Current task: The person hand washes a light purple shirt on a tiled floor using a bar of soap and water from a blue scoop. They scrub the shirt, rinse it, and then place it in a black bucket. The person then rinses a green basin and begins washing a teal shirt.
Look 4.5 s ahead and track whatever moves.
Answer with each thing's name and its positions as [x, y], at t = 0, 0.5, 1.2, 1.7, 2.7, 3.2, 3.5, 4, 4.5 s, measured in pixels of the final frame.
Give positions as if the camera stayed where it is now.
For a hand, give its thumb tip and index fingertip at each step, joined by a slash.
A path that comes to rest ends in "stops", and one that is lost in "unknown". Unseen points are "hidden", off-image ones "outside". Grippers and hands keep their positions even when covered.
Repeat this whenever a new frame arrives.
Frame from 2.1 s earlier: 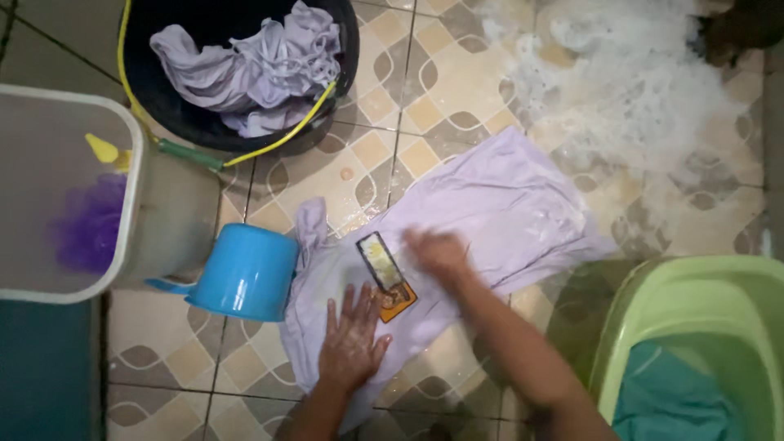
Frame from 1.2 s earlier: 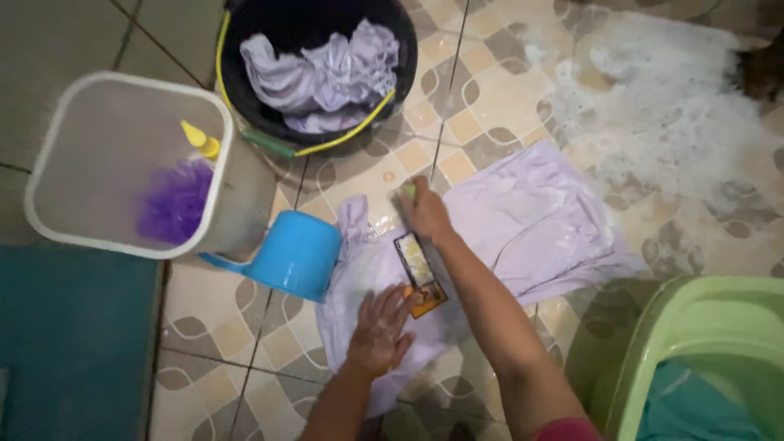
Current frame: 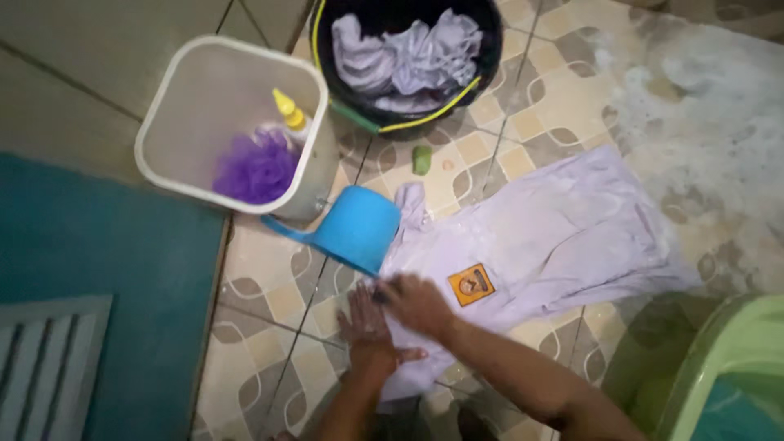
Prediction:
light purple shirt with orange badge: [514, 251] [522, 246] [525, 248] [520, 245] [511, 241] [510, 253] [517, 250] [524, 252] [514, 271]
black scrub brush: [385, 294] [437, 219] [457, 216] [412, 284] [408, 295] [414, 294] [484, 266] [527, 266] [575, 263]
left hand: [422, 354]/[367, 287] [419, 353]/[367, 288] [416, 356]/[367, 283] [417, 353]/[367, 279] [403, 327]/[389, 269] [412, 335]/[388, 275] [416, 338]/[388, 274] [462, 339]/[456, 281] [409, 359]/[405, 272]
right hand: [403, 271]/[399, 255] [429, 241]/[426, 225] [434, 241]/[437, 226] [427, 271]/[425, 252] [397, 313]/[400, 282] [404, 311]/[403, 286] [495, 278]/[492, 264] [530, 270]/[530, 280] [563, 277]/[566, 271]

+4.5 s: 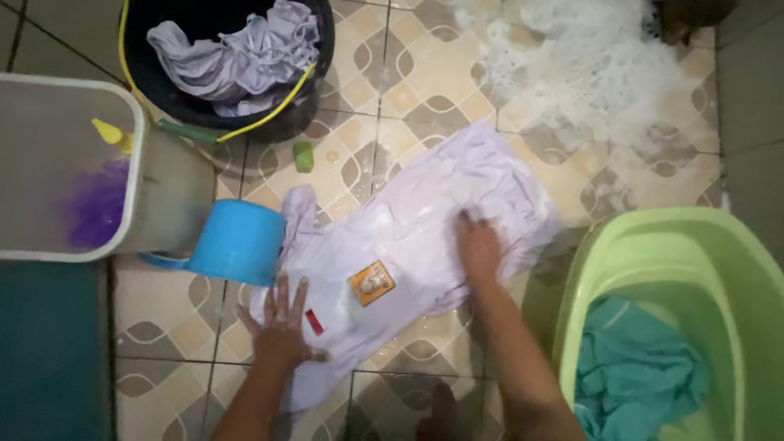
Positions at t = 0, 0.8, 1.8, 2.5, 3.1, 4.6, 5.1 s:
light purple shirt with orange badge: [410, 245] [404, 231] [393, 241] [398, 247] [410, 232] [412, 229] [401, 236]
black scrub brush: [468, 220] [358, 258] [430, 163] [382, 206] [343, 226] [381, 266] [437, 256]
left hand: [330, 361]/[306, 279] [371, 301]/[327, 230] [367, 303]/[321, 230] [368, 301]/[321, 230] [368, 304]/[321, 239] [328, 222]/[334, 215] [354, 305]/[362, 302]
right hand: [460, 236]/[464, 230] [385, 244]/[381, 232] [424, 180]/[426, 168] [399, 195]/[405, 183] [375, 214]/[371, 204] [410, 255]/[412, 243] [431, 258]/[437, 248]

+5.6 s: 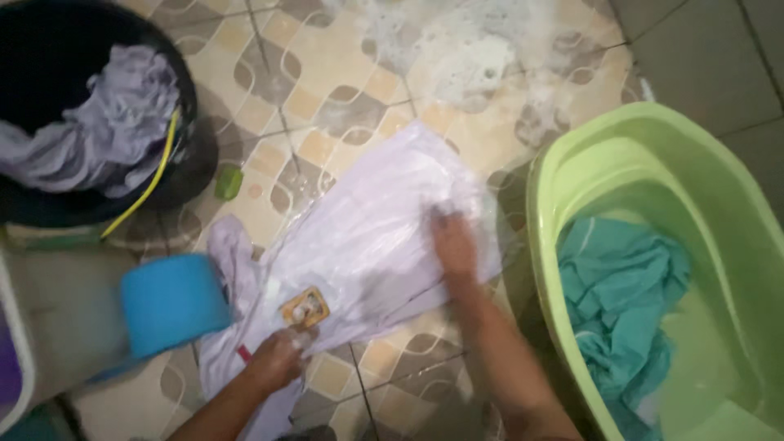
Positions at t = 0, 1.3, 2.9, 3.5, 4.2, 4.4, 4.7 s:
light purple shirt with orange badge: [349, 257] [354, 282] [361, 269] [347, 285] [331, 298] [338, 297] [344, 296]
black scrub brush: [439, 216] [277, 293] [380, 271] [462, 247] [306, 253] [300, 240] [328, 251]
left hand: [309, 356]/[317, 335] [315, 344]/[281, 299] [310, 340]/[282, 283] [277, 411]/[265, 346] [306, 409]/[298, 329] [304, 392]/[298, 330] [303, 390]/[301, 334]
right hand: [430, 238]/[431, 226] [327, 263]/[330, 251] [386, 279]/[388, 267] [439, 245]/[446, 231] [332, 258]/[328, 247] [334, 241]/[329, 229] [353, 259]/[349, 247]

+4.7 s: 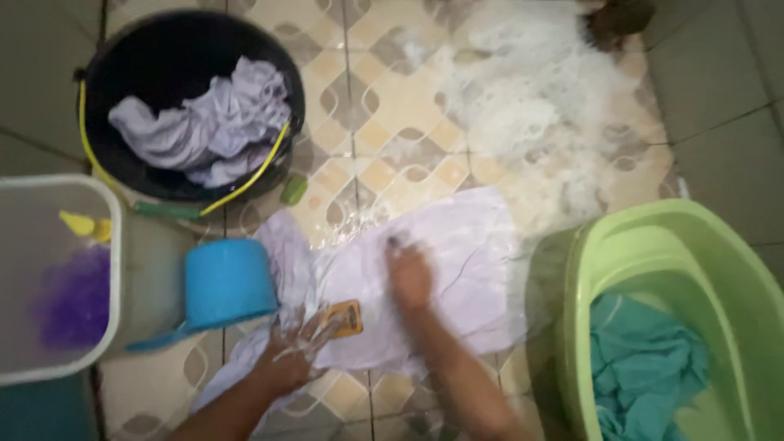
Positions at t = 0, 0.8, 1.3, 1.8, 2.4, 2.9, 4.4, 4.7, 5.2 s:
light purple shirt with orange badge: [380, 294] [472, 268] [431, 240] [415, 264] [386, 228] [382, 243] [374, 198] [429, 258] [436, 279]
black scrub brush: [397, 244] [452, 302] [493, 345] stops
left hand: [325, 375]/[333, 320] [448, 301]/[495, 283] [371, 264]/[396, 203] [437, 268]/[424, 227] [398, 272]/[374, 222] [337, 246]/[359, 284] [431, 250]/[430, 226] [442, 276]/[443, 270] [417, 234]/[456, 273]
right hand: [398, 260]/[395, 248] [467, 336]/[523, 309] [458, 279]/[473, 252] [397, 297]/[420, 265] [380, 246]/[403, 227] [393, 273]/[390, 262] [447, 200]/[434, 199] [434, 214]/[426, 217] [450, 253]/[446, 242]

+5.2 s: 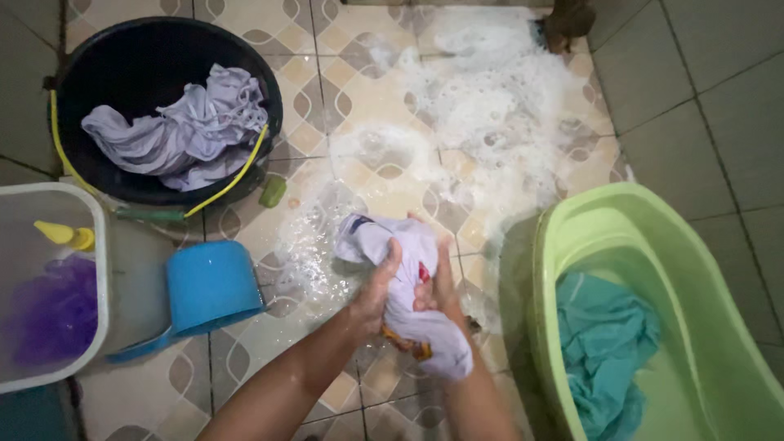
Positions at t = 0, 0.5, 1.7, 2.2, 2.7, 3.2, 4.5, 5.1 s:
light purple shirt with orange badge: [410, 282] [442, 297] [220, 113] [223, 123] stops
blue water scoop: [213, 287] [213, 287] [213, 287] [213, 287] [213, 287] [213, 287] [347, 269] [658, 361]
teal shirt: [606, 343] [606, 343] [606, 343] [586, 370] [558, 334] [581, 279] [323, 333] [323, 333]
left hand: [389, 238]/[428, 273] [452, 273]/[450, 285] [238, 168]/[192, 131] [500, 317]/[501, 274] [544, 360]/[547, 340] [497, 238]/[524, 264] [293, 269]/[307, 222] [538, 354]/[520, 304]
right hand: [422, 256]/[418, 247] [444, 211]/[438, 201] [262, 216]/[261, 160] [595, 288]/[593, 274] [551, 326]/[568, 316] [592, 293]/[596, 276] [355, 331]/[358, 287] [612, 374]/[630, 387]

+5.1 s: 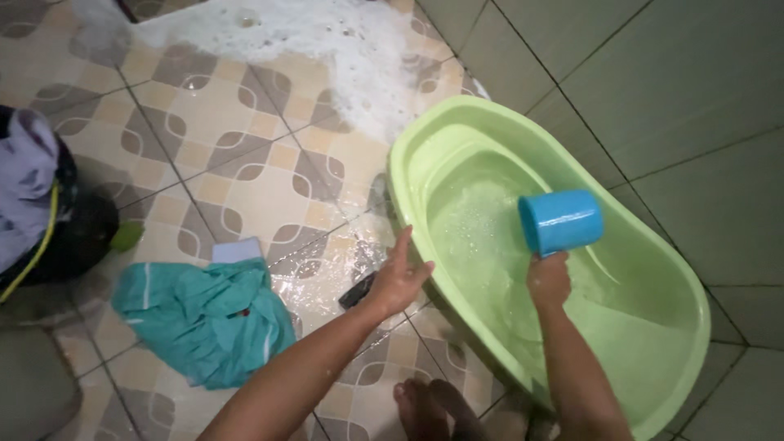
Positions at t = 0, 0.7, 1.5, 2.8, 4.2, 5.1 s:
blue water scoop: [560, 223] [468, 232] [92, 383] hidden outside outside
light green basin: [549, 269] [549, 269] [549, 269] [546, 294] [528, 148] [508, 240]
left hand: [430, 266]/[405, 228] [427, 247]/[420, 253] [154, 380]/[161, 371] [443, 298]/[400, 283] [441, 232]/[457, 235] [447, 280]/[403, 262]
right hand: [537, 254]/[558, 258] [494, 254]/[491, 282] [210, 393]/[223, 390] [610, 325]/[674, 320] [607, 120]/outside [598, 319]/[606, 318]

